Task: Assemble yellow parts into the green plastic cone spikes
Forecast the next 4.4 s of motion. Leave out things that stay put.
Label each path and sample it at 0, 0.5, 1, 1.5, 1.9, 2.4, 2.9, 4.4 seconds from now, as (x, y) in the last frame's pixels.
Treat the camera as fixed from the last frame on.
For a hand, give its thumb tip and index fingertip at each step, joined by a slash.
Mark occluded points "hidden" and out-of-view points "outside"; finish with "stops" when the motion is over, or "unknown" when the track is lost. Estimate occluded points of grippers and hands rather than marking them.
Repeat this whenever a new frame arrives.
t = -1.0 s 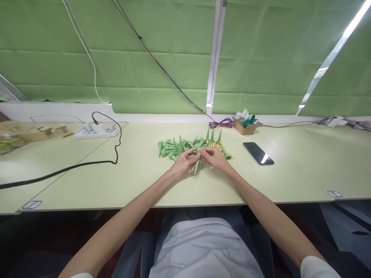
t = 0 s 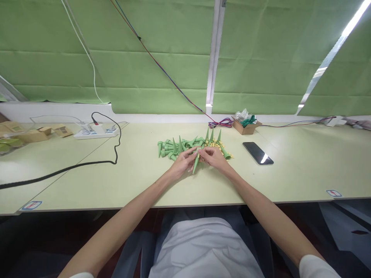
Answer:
green plastic cone spike: (196, 164) (195, 162) (197, 173) (199, 174) (199, 176) (200, 175) (200, 173) (201, 171)
left hand: (200, 153)/(202, 147) (199, 151)/(195, 148) (200, 161)/(198, 159) (202, 161)/(200, 161) (202, 162)/(200, 163) (204, 162)/(202, 163) (201, 159)/(201, 160) (199, 155)/(200, 159)
right hand: (198, 151)/(203, 160) (202, 146)/(206, 156) (203, 155)/(204, 156) (203, 155)/(201, 156) (204, 154)/(201, 153) (209, 152)/(205, 150) (208, 156)/(204, 152) (205, 155)/(201, 150)

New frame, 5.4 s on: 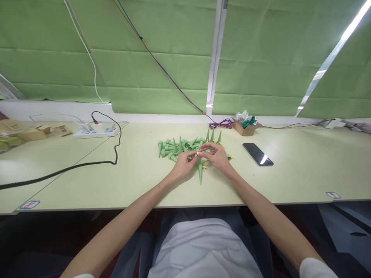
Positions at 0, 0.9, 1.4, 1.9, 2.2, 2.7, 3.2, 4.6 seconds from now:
green plastic cone spike: (201, 172) (201, 172) (201, 172) (201, 172) (201, 174) (198, 169) (196, 164) (198, 165)
left hand: (201, 155)/(204, 155) (200, 154)/(202, 160) (199, 152)/(199, 162) (203, 160)/(202, 159) (203, 163)/(201, 161) (199, 156)/(200, 157) (195, 152)/(195, 152) (199, 155)/(195, 152)
right hand: (199, 153)/(201, 149) (201, 148)/(200, 150) (203, 147)/(202, 153) (204, 147)/(203, 153) (204, 147)/(204, 154) (204, 147)/(204, 153) (206, 146)/(207, 152) (203, 150)/(204, 157)

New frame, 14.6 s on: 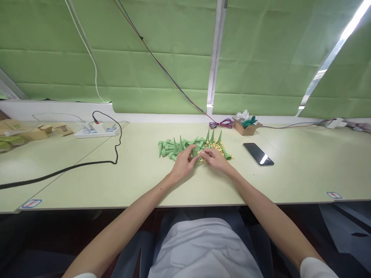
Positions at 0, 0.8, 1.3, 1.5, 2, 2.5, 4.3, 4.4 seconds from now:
small yellow plastic part: (199, 154) (198, 149) (195, 147) (195, 145) (199, 144) hidden hidden hidden
left hand: (199, 156)/(198, 148) (199, 151)/(191, 148) (194, 146)/(188, 150) (195, 146)/(190, 151) (200, 152)/(196, 152) (195, 148)/(192, 154) (200, 160)/(198, 165) (200, 161)/(198, 166)
right hand: (199, 152)/(207, 160) (201, 146)/(205, 159) (196, 156)/(203, 153) (199, 152)/(204, 149) (208, 143)/(210, 145) (209, 142)/(209, 145) unknown

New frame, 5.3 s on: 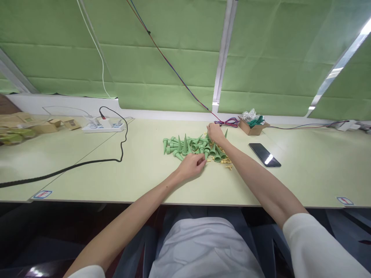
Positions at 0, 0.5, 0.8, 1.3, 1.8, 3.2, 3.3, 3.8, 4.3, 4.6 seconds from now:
green plastic cone spike: hidden hidden hidden hidden (200, 139) (200, 131) (200, 128) (207, 128) (209, 133) (209, 133)
left hand: (205, 161)/(203, 166) (205, 161)/(203, 166) (205, 162)/(203, 167) (205, 162)/(203, 167) (205, 162)/(203, 167) (206, 163)/(202, 168) (206, 163)/(202, 168) (205, 157)/(203, 162) (210, 158)/(208, 154) (211, 160)/(210, 155)
right hand: (206, 127)/(206, 130) (207, 128)/(207, 129) (208, 126)/(207, 124) (205, 137)/(204, 137) (204, 140)/(201, 136) (203, 134)/(202, 132) (202, 132)/(202, 130) (206, 132)/(206, 131) (209, 148)/(211, 150) (206, 150)/(206, 154)

